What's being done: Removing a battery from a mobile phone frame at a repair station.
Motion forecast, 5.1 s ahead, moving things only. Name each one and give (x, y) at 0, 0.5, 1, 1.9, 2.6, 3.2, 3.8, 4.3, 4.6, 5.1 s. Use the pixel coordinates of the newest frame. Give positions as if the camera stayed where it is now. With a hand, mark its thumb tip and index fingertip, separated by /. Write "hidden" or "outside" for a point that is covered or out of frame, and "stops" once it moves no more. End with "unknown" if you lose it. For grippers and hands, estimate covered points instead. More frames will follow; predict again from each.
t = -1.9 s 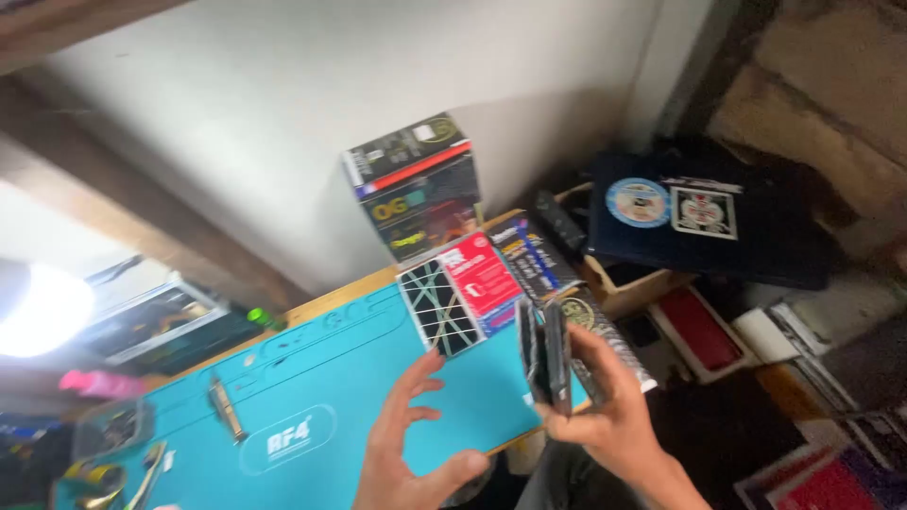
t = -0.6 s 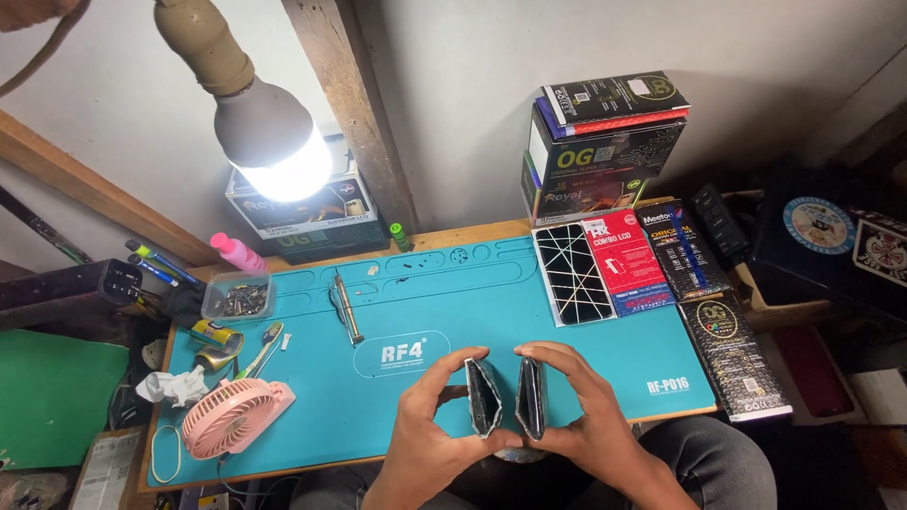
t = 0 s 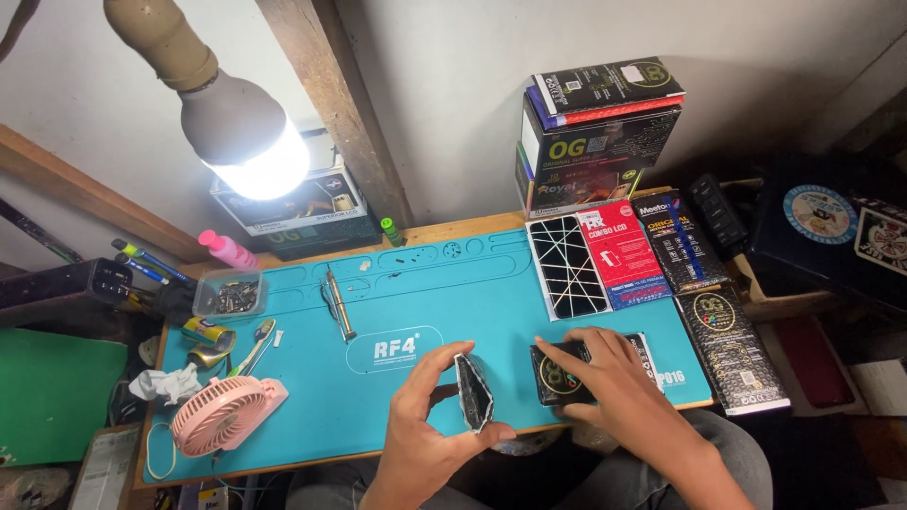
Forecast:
opened smartphone with exposed battery: hidden hidden hidden (393, 366) (464, 351) (533, 375) (533, 370) (528, 363) (521, 377) (526, 372)
black Meetoo packaging sleeve: (473, 391) (471, 391) (452, 407) (446, 359) stops
left hand: (513, 431)/(473, 345) (429, 402)/(434, 379) (410, 411)/(424, 412) (349, 366)/(330, 332) (467, 373)/(471, 361) (432, 376)/(453, 363) (436, 375)/(455, 366) (530, 441)/(502, 376) (530, 416)/(480, 348) (529, 450)/(497, 386)
right hand: (568, 413)/(537, 343) (476, 423)/(449, 339) (470, 441)/(438, 362) (453, 388)/(434, 356) (485, 376)/(506, 329) (545, 358)/(467, 333) (546, 357)/(467, 337) (541, 347)/(468, 317) (525, 356)/(471, 342) (529, 349)/(465, 320)

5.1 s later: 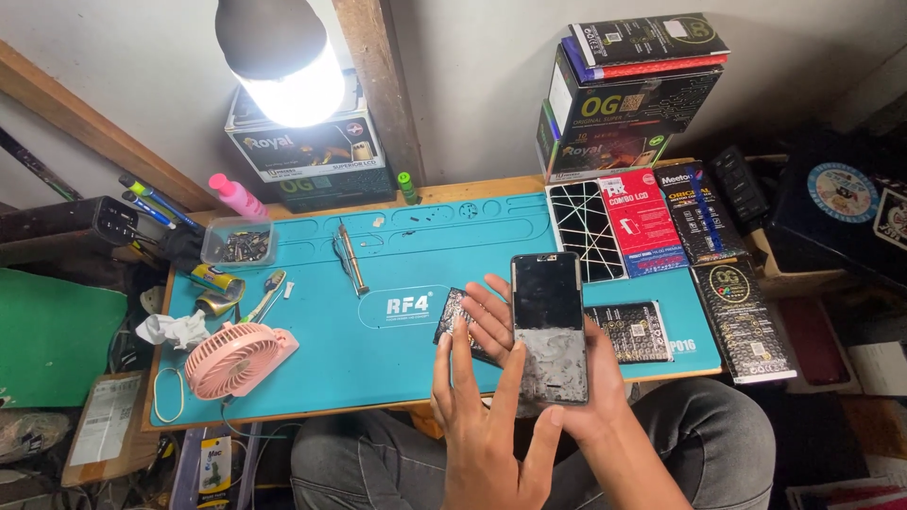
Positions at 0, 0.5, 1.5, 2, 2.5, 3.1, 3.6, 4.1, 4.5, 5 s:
opened smartphone with exposed battery: (550, 330) (537, 336) (493, 329) (514, 308) (511, 325) (502, 332) (518, 341) (488, 343) (509, 298) (559, 273)
left hand: (552, 404)/(522, 342) (522, 373)/(496, 315) (480, 335)/(486, 326) (462, 348)/(469, 333) (488, 342)/(488, 317) (461, 338)/(467, 315) (460, 427)/(479, 378) (424, 393)/(444, 357) (461, 354)/(470, 329) (501, 322)/(509, 305)
right hand: (554, 307)/(489, 277) (540, 310)/(486, 291) (511, 334)/(517, 289) (530, 318)/(550, 270) (545, 310)/(539, 276) (538, 309)/(511, 282) (572, 341)/(481, 309) (543, 364)/(444, 318) (567, 299)/(467, 283) (614, 274)/(529, 259)

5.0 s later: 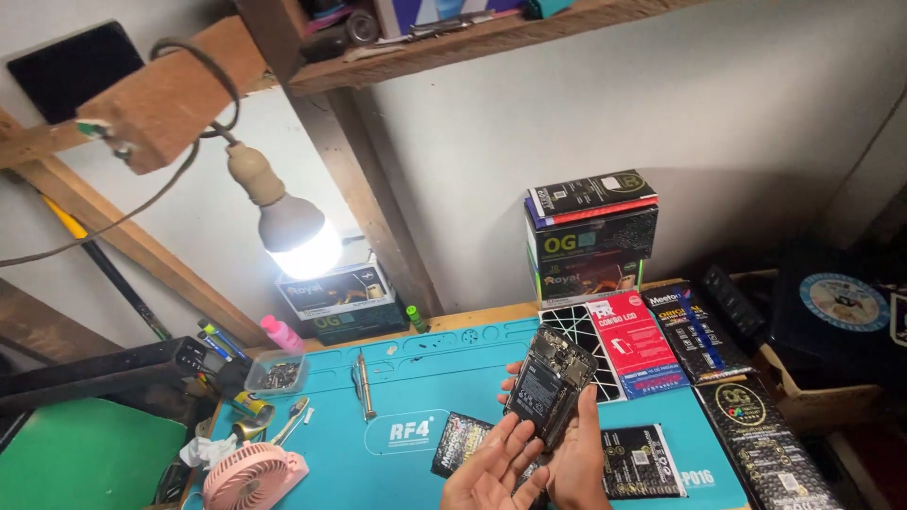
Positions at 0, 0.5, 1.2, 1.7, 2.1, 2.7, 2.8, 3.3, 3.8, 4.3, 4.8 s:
opened smartphone with exposed battery: (550, 385) (564, 395) (579, 400) (560, 397) (520, 410) (497, 413) (494, 412) (484, 412) (510, 403) (437, 421) (410, 436)
left hand: (497, 437)/(513, 423) (519, 446)/(524, 426) (520, 459)/(528, 426) (485, 461)/(487, 441) (365, 441)/(372, 433) (255, 410)/(251, 399) (251, 443)/(241, 419) (307, 384)/(310, 388) (260, 391)/(252, 411) (186, 456)/(185, 451) (200, 493)/(195, 506)
right hand: (595, 383)/(517, 371) (615, 395)/(536, 378) (629, 404)/(549, 379) (597, 388)/(537, 366) (558, 390)/(506, 370) (522, 389)/(483, 379) (516, 388)/(484, 380) (508, 382)/(470, 382) (544, 374)/(495, 376) (456, 397)/(428, 395) (430, 423)/(395, 416)

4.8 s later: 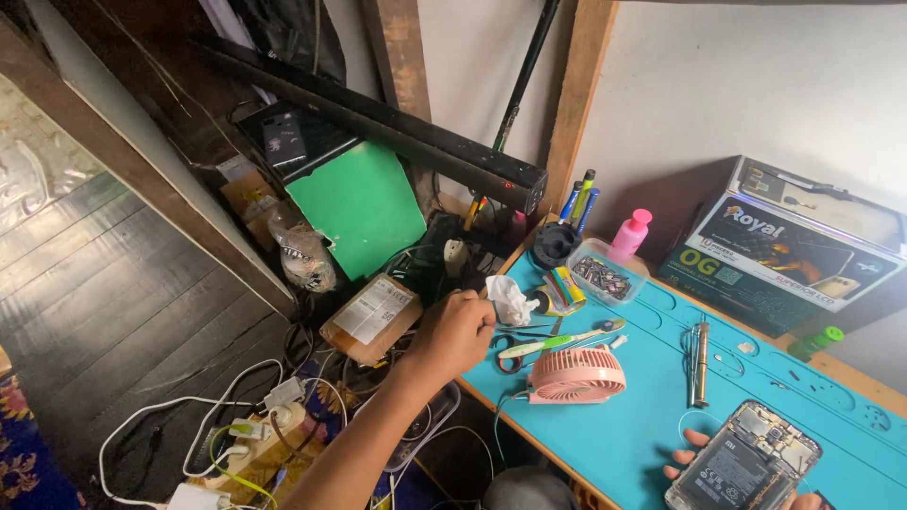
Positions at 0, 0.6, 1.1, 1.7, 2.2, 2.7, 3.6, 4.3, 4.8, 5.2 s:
opened smartphone with exposed battery: (743, 465) (744, 462) (734, 460) (730, 463) (729, 465) (726, 465) (716, 464) (725, 467) outside outside
black tweezers: (522, 330) (522, 330) (522, 330) (522, 330) (522, 330) (522, 330) (522, 330) (619, 269) outside outside
crumpled white tissue: (509, 299) (499, 272) (496, 285) (493, 299) stops
left hand: (484, 327)/(480, 337) (537, 304)/(541, 304) (536, 292)/(539, 274) (554, 314)/(538, 321) (564, 330)/(535, 326) (545, 330)/(531, 318) (567, 332)/(554, 335) (608, 241)/(606, 257) outside outside
right hand: (814, 491)/(715, 419) (807, 478)/(719, 416) (799, 469)/(718, 417) (798, 471)/(714, 422) (795, 472)/(714, 422) (793, 472)/(709, 422) (776, 469)/(690, 424) (792, 474)/(713, 417) outside outside

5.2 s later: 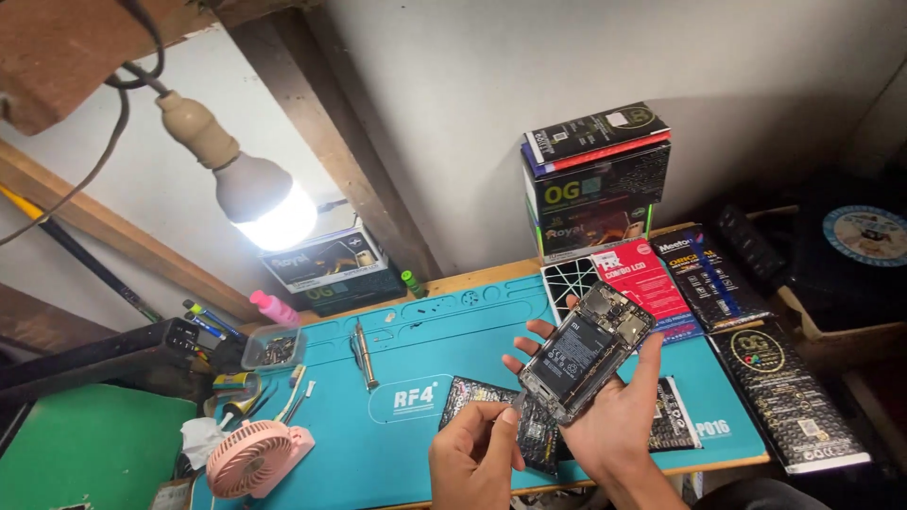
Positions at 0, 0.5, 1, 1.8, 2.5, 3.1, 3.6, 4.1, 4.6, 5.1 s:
opened smartphone with exposed battery: (585, 351) (612, 357) (614, 369) (610, 371) (604, 360) (587, 380) (578, 386) (560, 389) (556, 398) (560, 397)
black tweezers: (496, 421) hidden hidden hidden (530, 431) (516, 381) (483, 393) (485, 389) (501, 391) (468, 385)
left hand: (509, 408)/(523, 425) (536, 392)/(551, 410) (527, 397)/(539, 417) (527, 404)/(527, 430) (574, 434)/(559, 426) (547, 388)/(547, 380) (529, 388)/(525, 394) (529, 372)/(519, 381) (531, 371)/(529, 377) (503, 376)/(508, 381)
right hand: (659, 333)/(566, 302) (693, 354)/(592, 302) (694, 377)/(591, 313) (692, 367)/(596, 313) (684, 338)/(584, 297) (618, 378)/(551, 319) (593, 361)/(539, 317) (558, 394)/(543, 363) (574, 381)/(540, 377) (584, 390)/(529, 380)

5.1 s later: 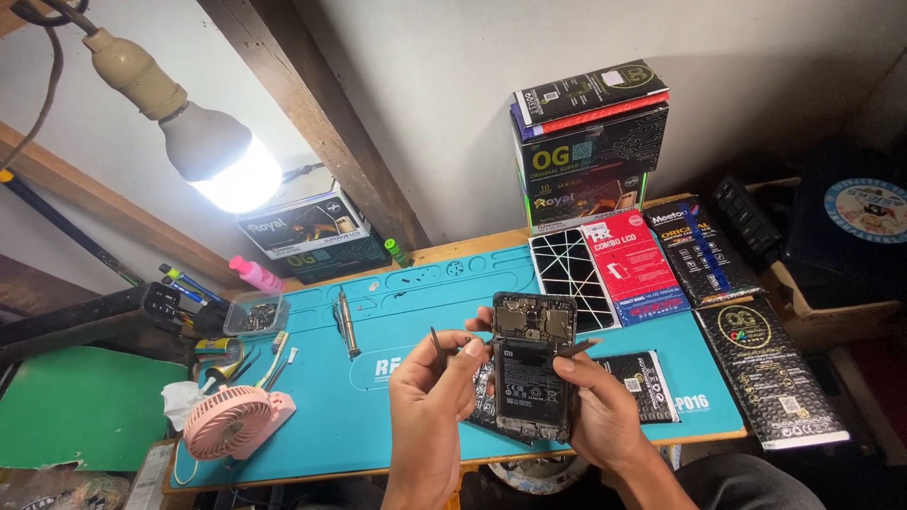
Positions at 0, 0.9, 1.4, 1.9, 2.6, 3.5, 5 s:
opened smartphone with exposed battery: (533, 366) (552, 264) (573, 303) (585, 302) (604, 303) (581, 330) (591, 345)
black tweezers: (438, 351) hidden hidden hidden (383, 391) (503, 393) (468, 367)
right hand: (556, 359)/(503, 348) (578, 236)/(509, 212) (596, 273)/(536, 247) (612, 277)/(545, 250) (644, 263)/(573, 238) (643, 294)/(567, 257) (573, 319)/(578, 269)

